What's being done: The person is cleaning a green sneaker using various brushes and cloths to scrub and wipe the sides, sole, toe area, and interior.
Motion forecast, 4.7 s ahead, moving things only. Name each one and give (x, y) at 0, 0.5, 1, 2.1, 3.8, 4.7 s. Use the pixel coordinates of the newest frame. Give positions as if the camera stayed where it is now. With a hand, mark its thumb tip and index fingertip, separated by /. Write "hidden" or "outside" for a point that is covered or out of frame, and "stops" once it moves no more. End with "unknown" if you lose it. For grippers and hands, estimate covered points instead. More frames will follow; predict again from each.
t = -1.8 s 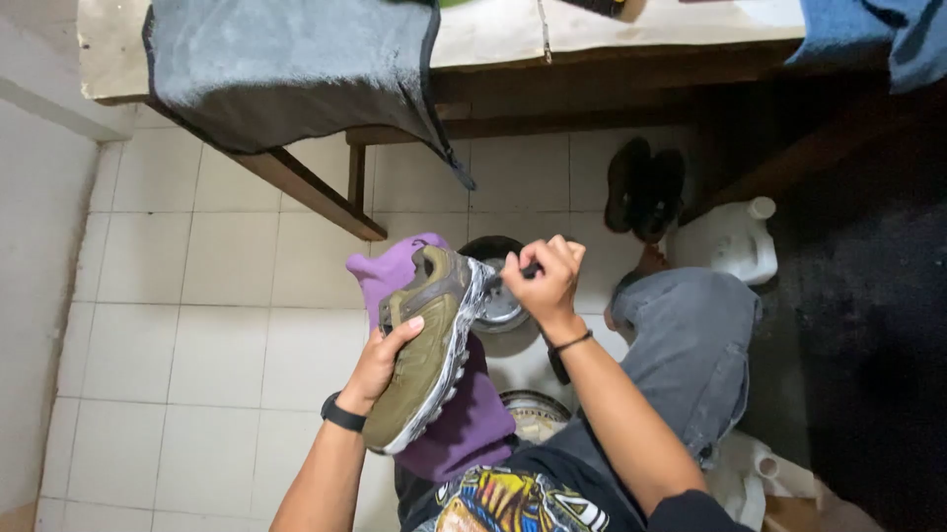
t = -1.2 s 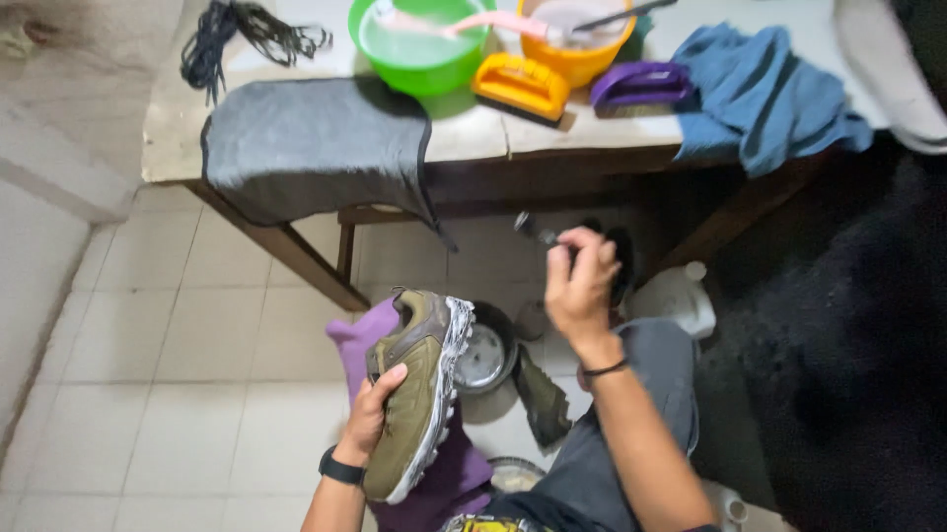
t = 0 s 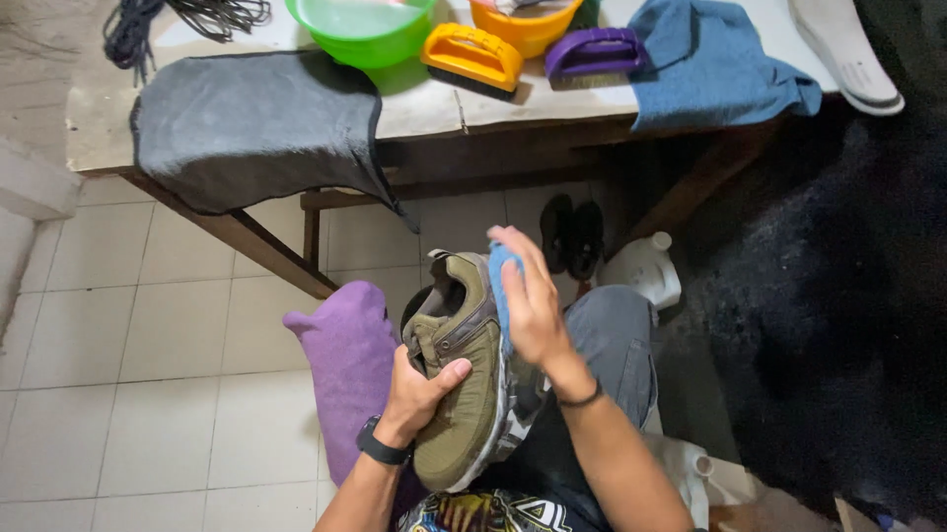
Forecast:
olive green sneaker: (463, 369) (447, 384) (444, 375) (407, 333) (386, 309) (436, 342)
small blue cloth: (503, 288) (490, 302) (502, 308) (478, 331) (460, 337) (460, 337)
left hand: (475, 359)/(463, 332) (464, 390)/(451, 357) (449, 385)/(435, 361) (422, 364)/(401, 354) (382, 300)/(358, 302) (398, 353)/(418, 337)
right hand: (513, 264)/(496, 234) (496, 271)/(491, 255) (503, 243)/(491, 265) (482, 318)/(478, 335) (479, 359)/(482, 333) (496, 350)/(491, 323)

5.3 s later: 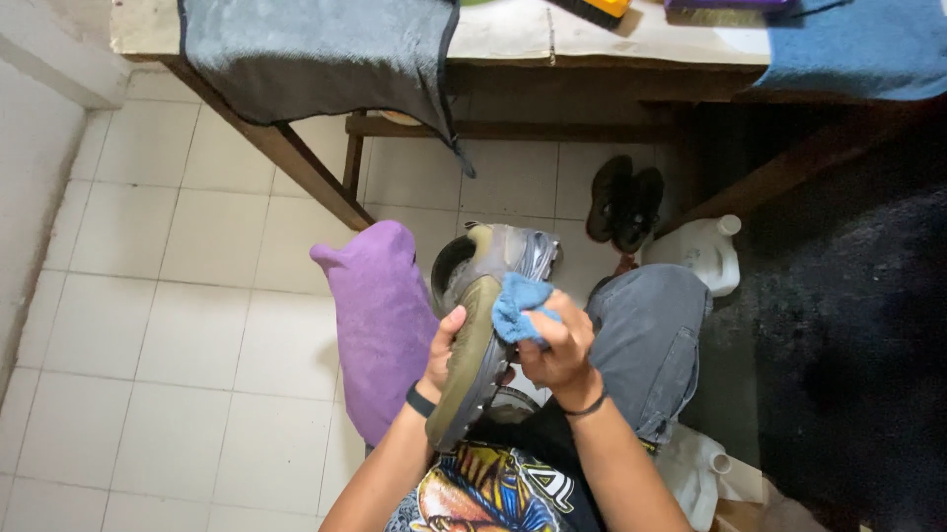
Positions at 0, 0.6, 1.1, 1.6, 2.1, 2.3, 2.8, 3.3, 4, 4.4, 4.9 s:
olive green sneaker: (481, 328) (507, 351) (545, 259) (495, 201) (449, 195) (444, 204) (439, 242) (442, 284) (463, 297) stops
small black brush: hidden hidden hidden outside outside outside (618, 39) (542, 216) (565, 261) (539, 270) (531, 280)
small blue cloth: (521, 309) (611, 291) (674, 240) outside stops
left hand: (454, 312)/(509, 320) (491, 341)/(509, 305) (547, 315)/(529, 240) (534, 250)/(466, 186) (494, 241)/(410, 189) (483, 254)/(401, 198) (478, 296)/(427, 186) (478, 324)/(434, 229) (493, 339)/(469, 252) (493, 332)/(466, 254) (498, 325)/(466, 250)
right hand: (519, 327)/(521, 313) (612, 287)/(624, 267) (745, 222)/(670, 243) outside outside outside outside (566, 208)/(562, 206) (528, 247)/(563, 261) (510, 263)/(541, 271) (508, 265)/(542, 277)

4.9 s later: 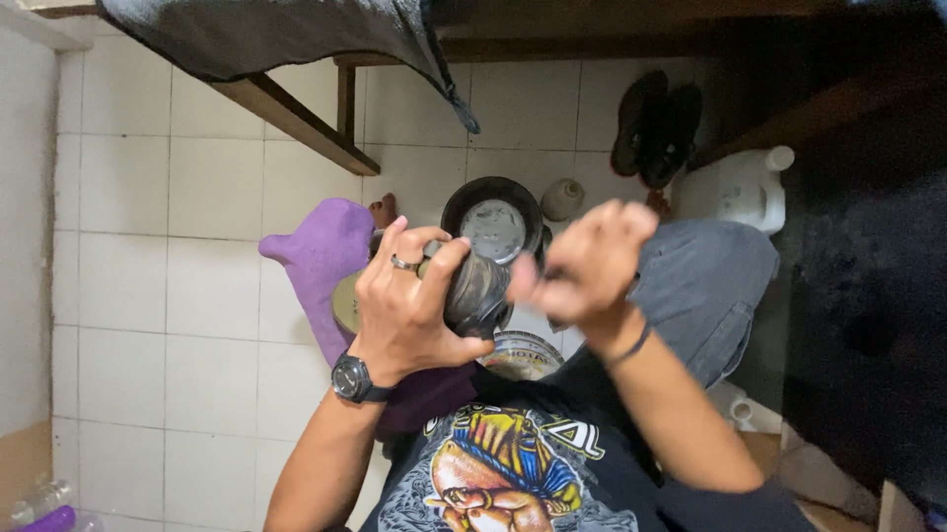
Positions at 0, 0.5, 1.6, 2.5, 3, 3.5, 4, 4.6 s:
olive green sneaker: (462, 291) (461, 295) (431, 347) (443, 337) (458, 331) (456, 328) (457, 319) (465, 310)
small black brush: (545, 275) (542, 282) (520, 299) (541, 287) (557, 303) (552, 308) (555, 290) (544, 318)
left hand: (506, 323)/(466, 244) (508, 324)/(468, 247) (476, 410)/(452, 341) (496, 378)/(455, 305) (502, 363)/(454, 299) (499, 377)/(453, 308) (507, 354)/(457, 283) (507, 339)/(471, 261)
right hand: (517, 257)/(557, 270) (515, 262)/(555, 279) (492, 295)/(532, 296) (514, 282)/(554, 288) (524, 276)/(563, 286) (521, 289)/(557, 298) (524, 278)/(558, 286) (533, 280)/(560, 289)

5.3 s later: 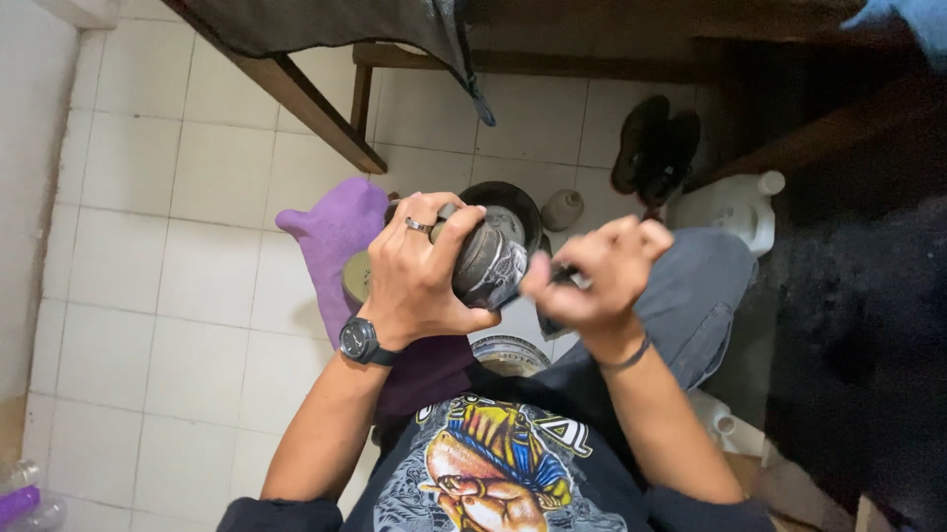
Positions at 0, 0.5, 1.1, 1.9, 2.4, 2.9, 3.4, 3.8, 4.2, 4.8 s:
olive green sneaker: (476, 263) (479, 258) (480, 273) (445, 326) (423, 331) (427, 329) (444, 320) (452, 308) (460, 301) (462, 303)
small black brush: (553, 275) (559, 260) (558, 274) (523, 296) (495, 292) (514, 294) (527, 318) (544, 286) (560, 279) (547, 306)
left hand: (512, 288)/(483, 211) (520, 287)/(491, 209) (518, 300)/(491, 223) (476, 395)/(459, 333) (438, 392)/(433, 356) (450, 400)/(438, 344) (478, 381)/(453, 307) (495, 363)/(463, 289) (505, 350)/(468, 278) (503, 338)/(471, 267)
right hand: (541, 253)/(564, 263) (538, 247)/(561, 257) (542, 237)/(561, 249) (496, 293)/(511, 280) (475, 287)/(484, 271) (482, 290)/(497, 275) (508, 291)/(526, 285) (534, 259)/(556, 256) (541, 264)/(561, 267) (535, 271)/(556, 272)

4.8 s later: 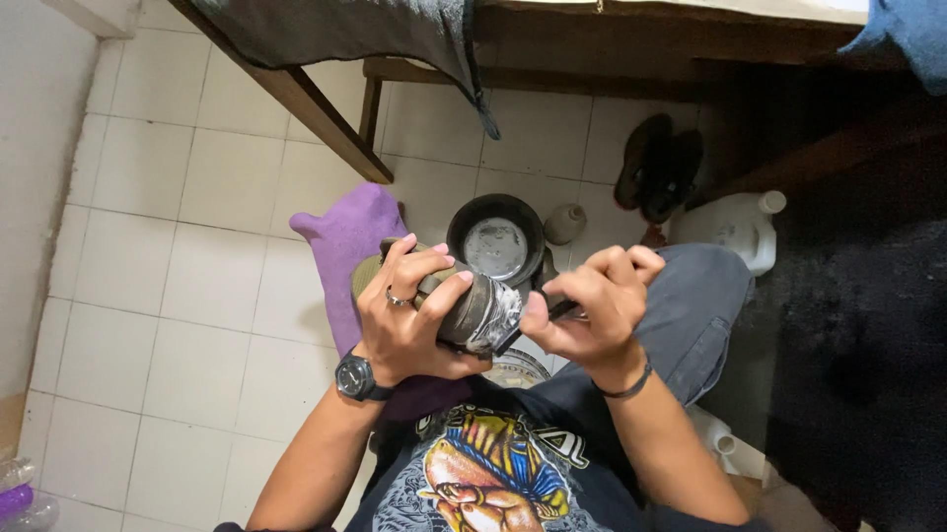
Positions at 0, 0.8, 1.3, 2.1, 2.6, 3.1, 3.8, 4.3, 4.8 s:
olive green sneaker: (465, 307) (470, 297) (483, 270) (483, 267) (478, 270) (472, 286) (433, 331) (422, 340) (447, 310)
small black brush: (547, 313) (569, 279) (575, 273) (535, 295) (545, 278) (557, 272) (506, 298) (504, 302) (533, 296)
left hand: (504, 344)/(475, 273) (510, 334)/(483, 255) (523, 306)/(502, 219) (520, 298)/(498, 203) (521, 302)/(493, 208) (510, 324)/(479, 241) (459, 400)/(441, 349) (439, 405)/(422, 363) (484, 378)/(447, 306)
right hand: (537, 278)/(557, 279) (549, 265)/(565, 268) (564, 253)/(581, 252) (544, 260)/(555, 261) (532, 251)/(545, 251) (525, 262)/(540, 260) (486, 289)/(496, 277) (484, 291)/(493, 281) (516, 276)/(531, 264)

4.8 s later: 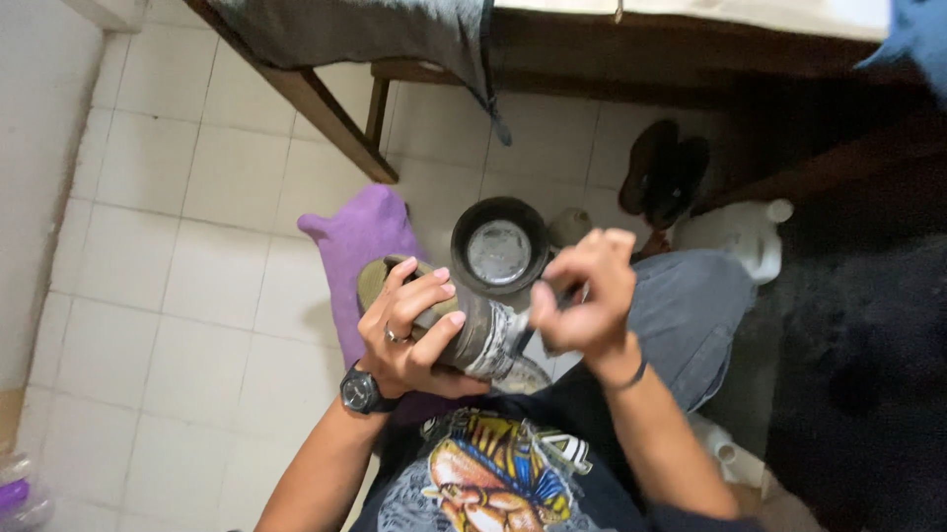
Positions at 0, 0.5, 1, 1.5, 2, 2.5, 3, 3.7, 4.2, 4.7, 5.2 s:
olive green sneaker: (462, 322) (481, 294) (477, 221) (487, 218) (504, 212) (485, 202) (492, 250) (487, 293) (456, 314) (429, 354) (432, 321)
small black brush: (547, 310) (562, 315) outside outside outside hidden hidden hidden hidden hidden hidden
small blue cloth: (917, 44) (917, 44) (917, 44) outside outside (497, 234) (594, 228) (575, 242) (491, 283) (460, 297) (514, 293)
left hand: (496, 390)/(463, 318) (525, 335)/(477, 255) (500, 262)/(448, 139) (511, 262)/(470, 136) (522, 263)/(502, 153) (531, 232)/(493, 154) (533, 283)/(476, 203) (535, 332)/(481, 287) (515, 362)/(467, 315) (476, 403)/(422, 326) (486, 370)/(426, 296)
right hand: (530, 289)/(545, 278) (559, 270)/(569, 277) outside outside outside (509, 216)/(539, 156) (571, 196)/(577, 179) (598, 212)/(598, 201) (519, 272)/(487, 259) (475, 335)/(491, 333) (486, 352)/(505, 320)

